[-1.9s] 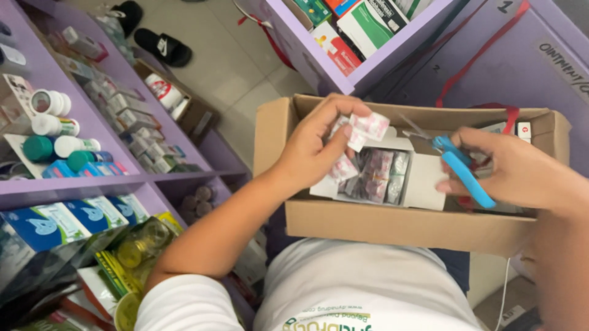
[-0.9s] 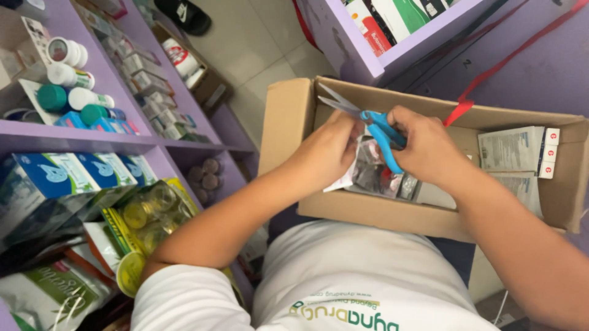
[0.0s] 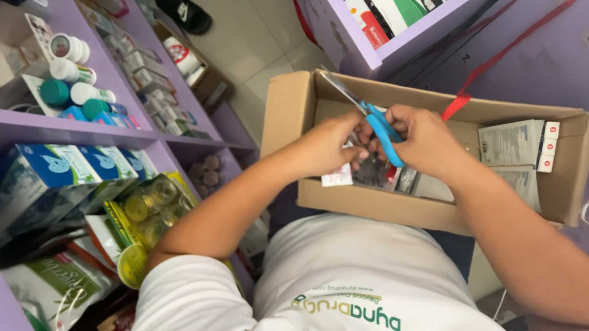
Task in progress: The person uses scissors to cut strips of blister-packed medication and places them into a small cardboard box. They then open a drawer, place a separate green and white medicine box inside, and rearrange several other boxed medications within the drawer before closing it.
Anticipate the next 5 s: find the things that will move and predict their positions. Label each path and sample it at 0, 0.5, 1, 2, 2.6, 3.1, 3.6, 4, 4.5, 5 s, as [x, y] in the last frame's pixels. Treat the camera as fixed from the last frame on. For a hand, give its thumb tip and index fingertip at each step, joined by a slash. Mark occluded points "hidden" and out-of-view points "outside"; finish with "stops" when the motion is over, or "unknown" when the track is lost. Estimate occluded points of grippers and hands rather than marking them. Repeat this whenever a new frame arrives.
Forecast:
blue-handled scissors: [375, 121] [379, 119] [378, 118] [472, 122] [497, 142] [484, 167] [479, 167] [478, 169] [478, 166] [470, 163]
pink and white blister strips: [338, 173] [341, 174] [341, 180] [417, 130] [432, 109] [438, 121] [441, 127] [440, 129] stops
left hand: [364, 153]/[367, 136] [364, 151]/[377, 129] [360, 156]/[375, 129] [427, 130]/[414, 96] [414, 125]/[431, 92] [417, 130]/[445, 95] [419, 138]/[451, 104] [417, 138]/[451, 106] stops
right hand: [377, 146]/[378, 135] [379, 144]/[381, 131] [378, 145]/[381, 131] [428, 144]/[446, 130] [482, 174]/[490, 146] [480, 195]/[500, 187] [473, 194]/[494, 187] [472, 194]/[492, 190] [473, 190]/[493, 186] [464, 190]/[486, 183]

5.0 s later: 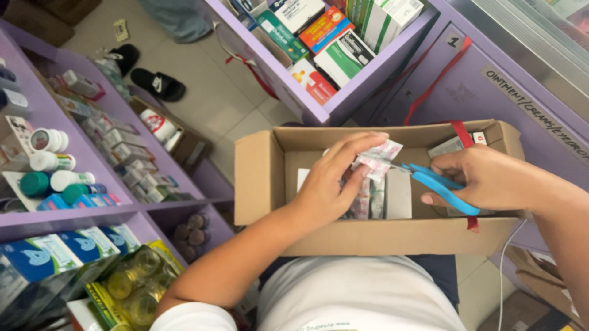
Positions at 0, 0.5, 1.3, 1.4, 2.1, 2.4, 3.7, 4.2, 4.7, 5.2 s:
blue-handled scissors: [425, 177] [424, 175] [459, 153] [470, 164] [490, 151] [462, 165] stops
pink and white blister strips: [378, 158] [377, 157] [423, 168] [439, 168] [452, 169] [427, 158] [321, 175] [323, 179] hidden hidden
left hand: [363, 168]/[381, 138] [364, 168]/[379, 136] [404, 173]/[435, 146] [421, 173]/[459, 153] [439, 171]/[466, 158] [417, 160]/[445, 145] [319, 173]/[315, 157] [322, 178]/[314, 167] [323, 180]/[317, 173] [328, 183]/[329, 175]
right hand: [422, 204]/[441, 193] [419, 200]/[435, 187] [481, 183]/[485, 157] [483, 183]/[490, 160] [474, 179]/[479, 153] [443, 153]/[454, 136] [340, 181]/[332, 170] [344, 185]/[341, 179] [345, 189]/[344, 182] [346, 193]/[347, 184]

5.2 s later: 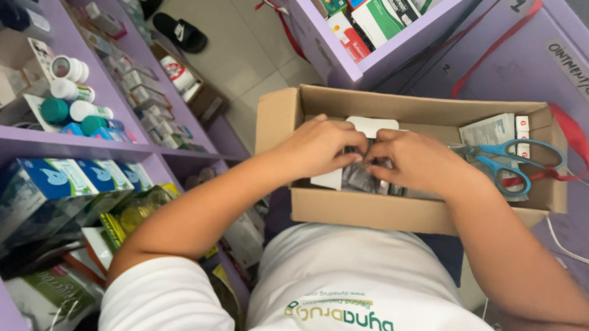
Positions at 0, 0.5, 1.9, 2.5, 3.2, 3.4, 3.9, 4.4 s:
green and white medicine box: [368, 170] [368, 170] [394, 156] [436, 75] [405, 68] [385, 60] [391, 59] [392, 64]
left hand: [357, 161]/[360, 153] [321, 138]/[342, 125] [372, 148]/[370, 120] [390, 63]/[389, 28] [367, 83]/[356, 32] [350, 72]/[350, 34] [352, 81]/[352, 39] [360, 85]/[354, 43]
right hand: [373, 174]/[374, 165] [454, 160]/[452, 137] [432, 166]/[448, 148] [506, 14]/outside [447, 64]/outside [406, 76]/[414, 45] [399, 78]/[395, 55] [395, 85]/[391, 68]

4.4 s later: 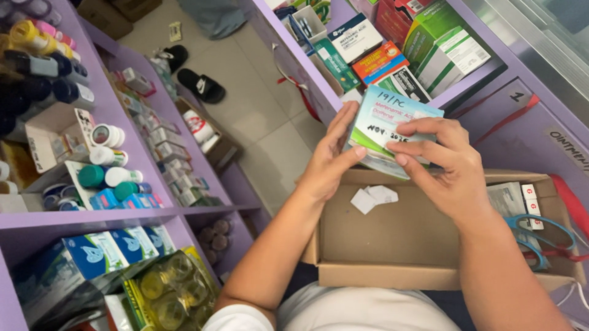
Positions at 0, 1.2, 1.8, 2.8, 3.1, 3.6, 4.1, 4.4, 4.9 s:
green and white medicine box: [394, 129] [388, 74] [361, 3] [362, 1] [356, 4] [354, 6] [345, 3] [332, 7] [329, 14]
left hand: [363, 150]/[357, 108] [351, 106]/[336, 80] [332, 31]/[327, 16] [345, 43]/[344, 24] [339, 46]/[338, 24] [340, 51]/[346, 31] [335, 49]/[336, 32] [336, 52]/[330, 38] [325, 11]/outside
right hand: [399, 158]/[395, 144] [402, 113]/[421, 99] [373, 32]/[401, 13] [371, 55]/[392, 18] [364, 63]/[375, 28] [366, 61]/[374, 34] [359, 64]/[365, 32] [348, 55]/[351, 20] [339, 35]/[340, 4]

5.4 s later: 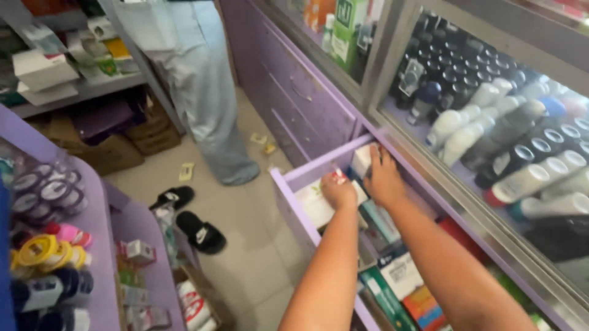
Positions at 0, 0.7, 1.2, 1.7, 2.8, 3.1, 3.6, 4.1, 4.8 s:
white, red and green leaf-print medicine box: [365, 158] [365, 161] [367, 167] [399, 203] hidden hidden hidden hidden hidden
left hand: [343, 178]/[334, 173] [363, 187]/[346, 156] [358, 174]/[353, 163] [355, 178]/[361, 164] outside outside outside outside outside
right hand: [369, 179]/[373, 144] [369, 178]/[377, 152] [372, 188]/[381, 156] [382, 202]/[405, 175] outside outside outside outside outside

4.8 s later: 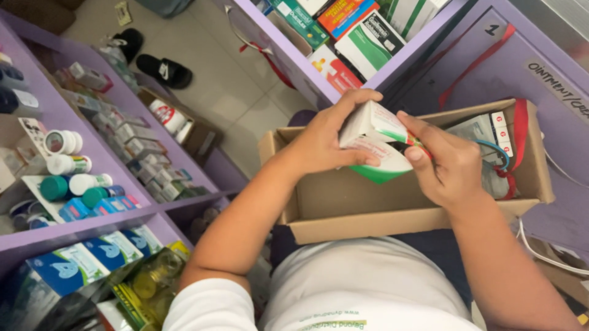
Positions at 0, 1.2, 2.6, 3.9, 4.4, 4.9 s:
white, red and green leaf-print medicine box: [379, 140] [379, 152] [385, 164] [378, 141] [388, 139] [394, 144]
left hand: [375, 163]/[378, 97] [367, 146]/[386, 95] [358, 149]/[391, 118] [342, 147]/[400, 122] [341, 151]/[403, 125] [345, 162]/[404, 132]
right hand: [407, 145]/[407, 115] [409, 135]/[403, 131] [427, 175]/[415, 162] [370, 162]/[379, 157] [383, 158]/[388, 149] [385, 167]/[378, 158]

